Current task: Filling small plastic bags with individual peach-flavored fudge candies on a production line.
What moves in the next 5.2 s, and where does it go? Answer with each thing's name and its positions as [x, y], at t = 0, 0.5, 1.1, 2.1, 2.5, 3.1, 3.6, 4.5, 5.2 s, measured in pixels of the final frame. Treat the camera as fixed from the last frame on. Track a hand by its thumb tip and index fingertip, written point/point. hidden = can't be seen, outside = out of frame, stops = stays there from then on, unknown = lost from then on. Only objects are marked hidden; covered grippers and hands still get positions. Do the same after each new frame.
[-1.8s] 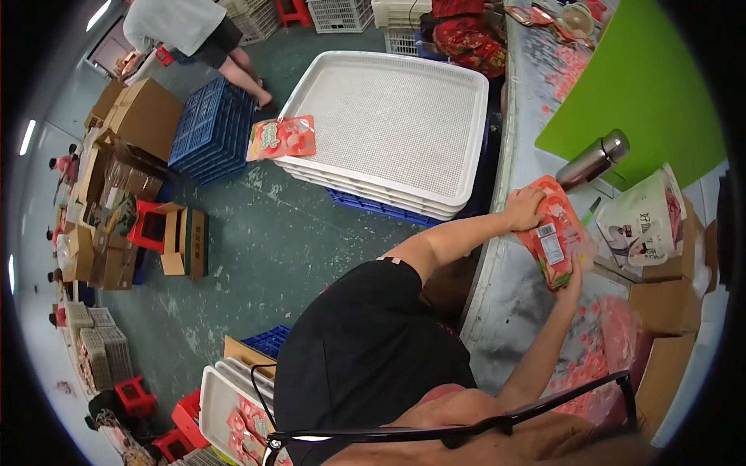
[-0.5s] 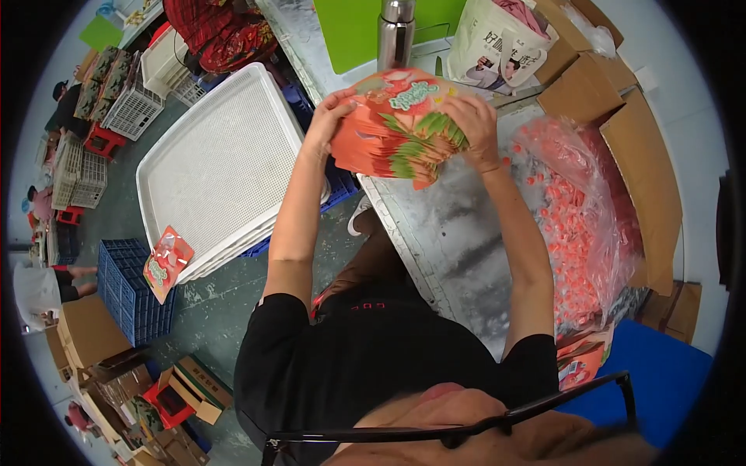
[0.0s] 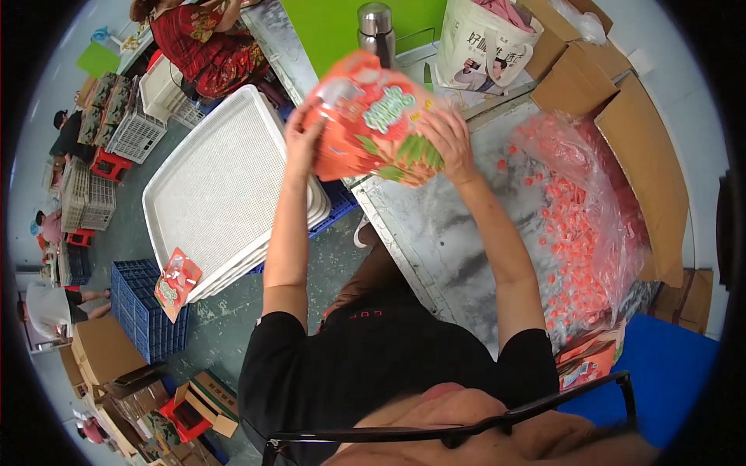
stack of orange candy pouches: [375, 122] [416, 144] [409, 145] stops
orange peach candy pouch: hidden hidden hidden [400, 213] [438, 222] [444, 287] [427, 260] [393, 248] [394, 247]
left hand: [322, 118]/[314, 99] [402, 140]/[398, 122] [423, 142]/[421, 143] [450, 236]/[449, 229] [466, 264]/[455, 262] [427, 305]/[467, 270] [420, 274]/[445, 239] [391, 263]/[407, 223] [390, 263]/[404, 218]
right hand: [425, 142]/[421, 123] [477, 166]/[479, 146] [489, 193]/[488, 183] [423, 255]/[429, 239] [422, 277]/[432, 253] [439, 310]/[447, 310] [526, 223]/[547, 211] [509, 275]/[531, 260] [473, 271]/[489, 254]

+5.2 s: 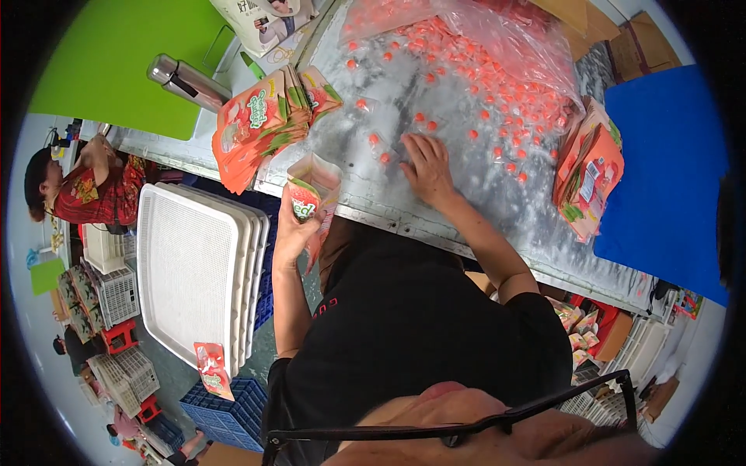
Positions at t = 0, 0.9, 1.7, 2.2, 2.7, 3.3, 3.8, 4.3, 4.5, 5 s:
orange peach candy pouch: [311, 203] [312, 204] [311, 201] [331, 187] [357, 178] [355, 174] [327, 184] [318, 190] [320, 186] [314, 190]
handful of wrapped pink candies: [406, 142] [405, 147] [401, 154] [395, 156] [383, 154] hidden hidden hidden hidden hidden
handful of wrapped pink candies: hidden hidden hidden hidden hidden hidden [413, 102] [404, 134] stops
left hand: [319, 218]/[300, 175] [320, 216]/[303, 176] [321, 215]/[303, 173] [340, 205]/[320, 162] [365, 195]/[351, 149] [370, 191]/[346, 145] [343, 196]/[312, 160] [334, 201]/[306, 166] [338, 196]/[304, 163] [334, 198]/[301, 168]
right hand: [406, 165]/[403, 139] [433, 146]/[434, 124] [390, 174]/[391, 141] [380, 155]/[382, 153] [383, 135]/[379, 132] [374, 167]/[369, 138] [392, 95]/[400, 74] [429, 125]/[432, 102] [453, 128]/[462, 110] [463, 129]/[461, 112]

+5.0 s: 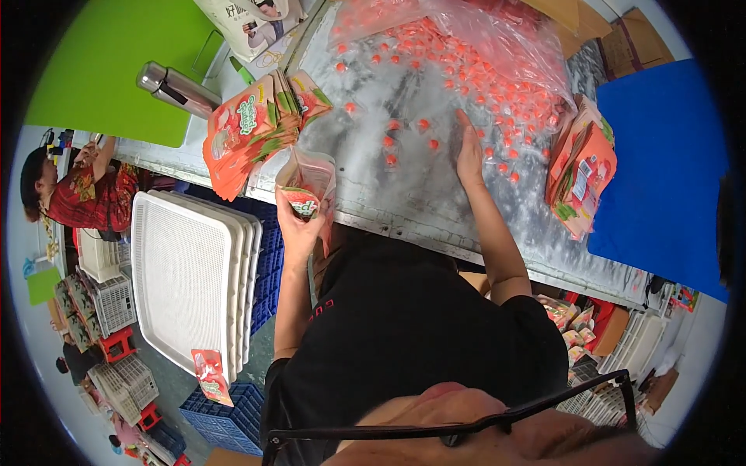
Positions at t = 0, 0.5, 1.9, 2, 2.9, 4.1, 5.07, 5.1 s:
orange peach candy pouch: [307, 196] [304, 197] [342, 178] [350, 177] [339, 182] [323, 185] [335, 180] [337, 179]
handful of wrapped pink candies: [402, 139] [390, 136] [366, 160] hidden hidden hidden hidden hidden
handful of wrapped pink candies: hidden hidden hidden hidden [451, 135] [424, 148] [421, 146] [423, 142]
left hand: [326, 203]/[293, 173] [322, 205]/[291, 175] [356, 197]/[334, 154] [364, 195]/[341, 151] [354, 195]/[325, 155] [339, 199]/[306, 163] [349, 194]/[318, 155] [352, 193]/[321, 152]
right hand: [454, 131]/[452, 113] [382, 134]/[374, 113] [345, 157]/[349, 139] [359, 141]/[357, 131] [435, 141]/[446, 120] [460, 131]/[475, 114] [409, 145]/[407, 134] [414, 139]/[412, 130]

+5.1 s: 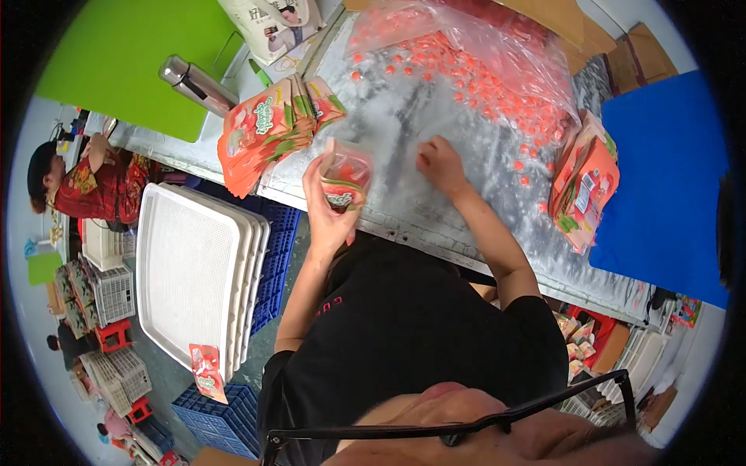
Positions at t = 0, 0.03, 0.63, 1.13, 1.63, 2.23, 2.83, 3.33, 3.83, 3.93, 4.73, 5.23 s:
orange peach candy pouch: [344, 184] [346, 183] [362, 177] [323, 164] [348, 224] [358, 215] [335, 210] [344, 215] [341, 217] [338, 221] [335, 224] [331, 211]
handful of wrapped pink candies: [427, 156] [429, 152] [382, 143] hidden hidden hidden hidden hidden hidden hidden hidden hidden
left hand: [356, 198]/[328, 159] [359, 197]/[332, 156] [382, 190]/[354, 150] [376, 175]/[330, 153] [366, 211]/[355, 195] [380, 198]/[365, 183] [347, 182]/[347, 176] [338, 197]/[343, 184] [329, 204]/[333, 191] [324, 192]/[332, 196] [321, 193]/[332, 185] [308, 193]/[336, 177]
right hand: [416, 155]/[414, 144] [420, 149]/[419, 140] [374, 135]/[369, 122] [353, 192]/[342, 174] [370, 197]/[344, 190] [377, 200]/[370, 191] [369, 166]/[355, 134] [371, 170]/[370, 168] [363, 175]/[362, 172] [364, 171]/[362, 166] [358, 173]/[353, 169] [342, 160]/[341, 148]

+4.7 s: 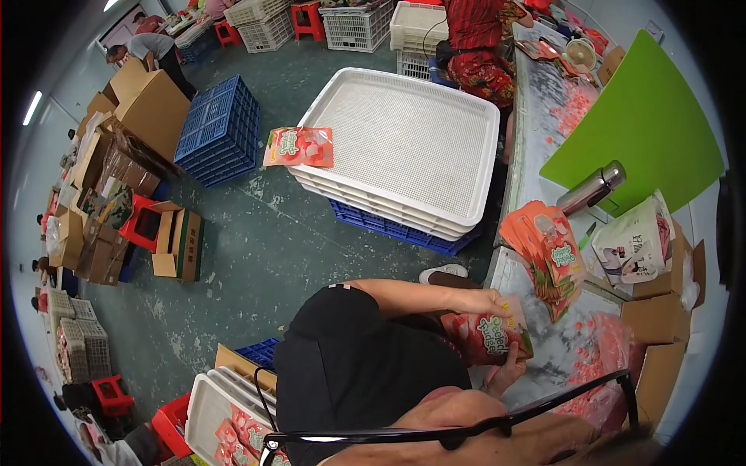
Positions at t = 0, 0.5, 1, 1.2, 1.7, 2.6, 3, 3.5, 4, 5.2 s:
orange peach candy pouch: [488, 334] [497, 330] [507, 310] [509, 310] [494, 298] [313, 116] [322, 125] stops
left hand: [508, 317]/[510, 323] [508, 305]/[514, 324] [515, 291]/[529, 307] [514, 278]/[527, 299] [501, 268]/[512, 284] [305, 114]/[283, 113] [343, 146]/[328, 128] [449, 210]/[454, 201] [536, 302]/[551, 287] [503, 333]/[511, 328]
right hand: [516, 343]/[517, 337] [527, 330]/[533, 326] [482, 315]/[524, 300] [533, 316]/[562, 316] [543, 303]/[542, 290] [516, 296]/[513, 291] [511, 318]/[507, 315] [520, 380]/[518, 374] [507, 399]/[506, 394] [512, 335]/[511, 332]

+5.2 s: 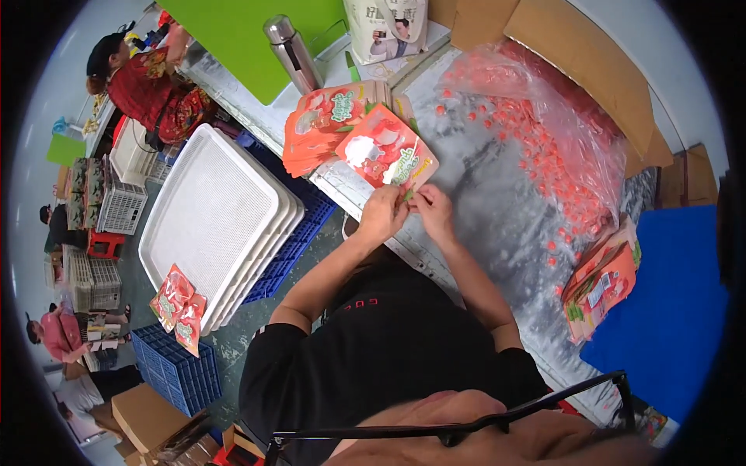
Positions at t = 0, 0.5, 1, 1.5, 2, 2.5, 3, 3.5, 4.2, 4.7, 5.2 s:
orange peach candy pouch: [387, 153] [403, 172] [402, 179] [401, 203] [420, 253] [409, 236] [409, 235] [388, 242] [366, 235] stops
left hand: [403, 204]/[402, 194] [415, 204]/[412, 208] [419, 207]/[415, 208] [461, 229]/[457, 221] [431, 278]/[470, 234] [415, 246]/[438, 214] [416, 249]/[429, 223] [383, 257]/[398, 220] [365, 246]/[368, 209] stops
right hand: [414, 192]/[411, 191] [428, 213]/[427, 195] [425, 223]/[425, 214] [427, 250]/[425, 226] [440, 262]/[439, 254] [534, 144]/[545, 141] [524, 152]/[535, 139] [459, 211]/[464, 186] [470, 223]/[486, 199] [474, 223]/[488, 200] [451, 208]/[472, 183]

